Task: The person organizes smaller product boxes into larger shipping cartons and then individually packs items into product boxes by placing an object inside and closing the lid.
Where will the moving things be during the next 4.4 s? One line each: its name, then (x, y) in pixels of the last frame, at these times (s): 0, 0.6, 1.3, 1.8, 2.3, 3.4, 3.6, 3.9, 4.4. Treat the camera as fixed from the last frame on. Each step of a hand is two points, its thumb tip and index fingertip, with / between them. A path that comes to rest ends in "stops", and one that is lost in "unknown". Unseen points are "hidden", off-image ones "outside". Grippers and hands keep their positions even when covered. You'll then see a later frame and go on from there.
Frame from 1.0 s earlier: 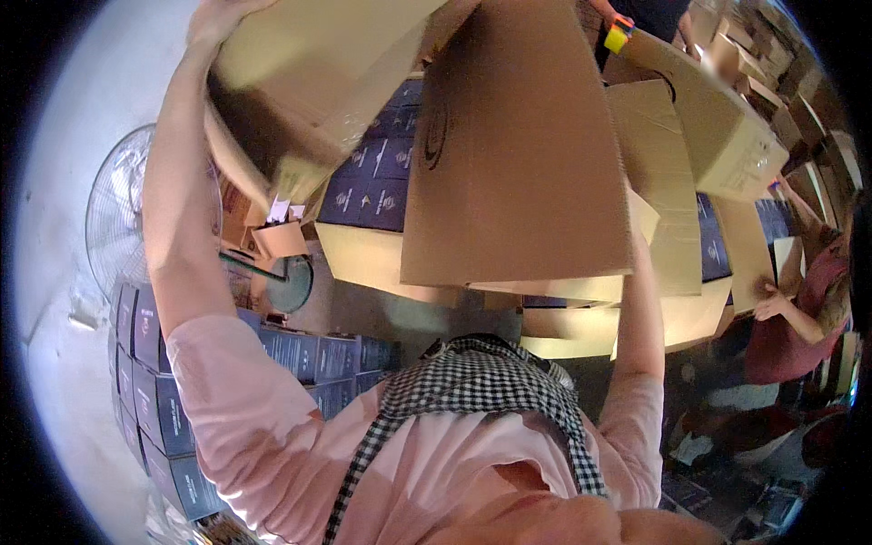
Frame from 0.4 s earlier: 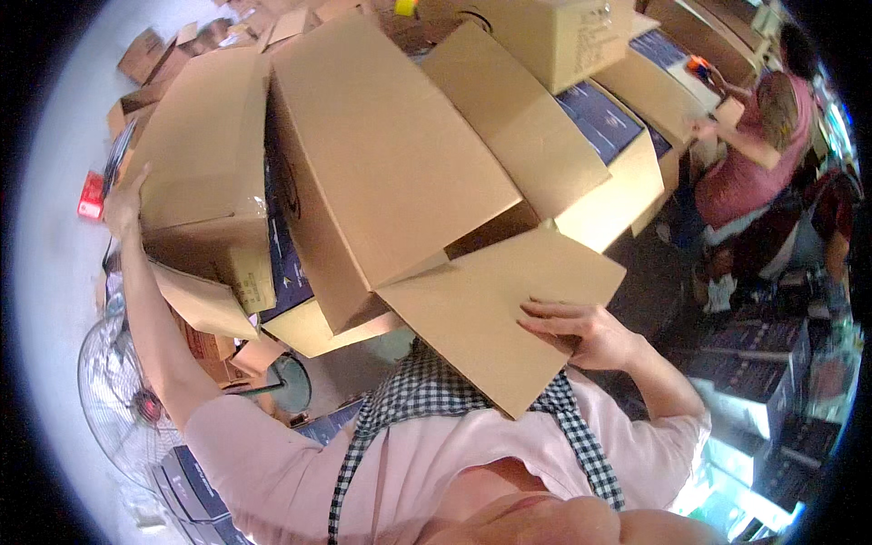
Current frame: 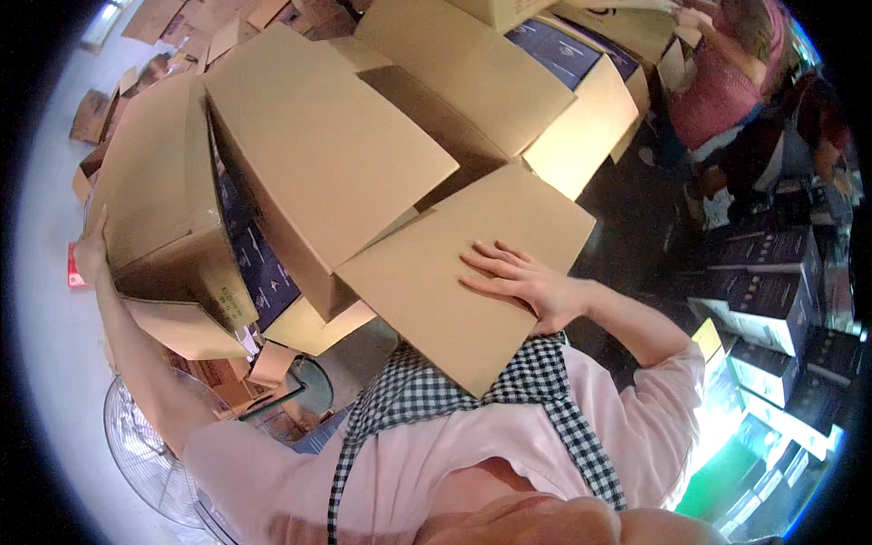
open brown cardboard carton with oval logo: (375, 177) (343, 156) (349, 179) (357, 58) hidden (471, 7) outside outside (479, 1)
open brown cardboard carton with taped bottom: (163, 204) (182, 211) (180, 192) (189, 213) (253, 162) (267, 192) stops
left hand: (109, 212)/(96, 232) (105, 213)/(90, 240) (111, 215)/(98, 243) (109, 241)/(98, 245) (159, 169)/(145, 174) (295, 235)/(271, 232) (297, 228)/(270, 223) (344, 38)/(313, 52) outside
right hand: (519, 339)/(465, 279) (390, 219)/(439, 151) (296, 250)/(275, 191) unknown

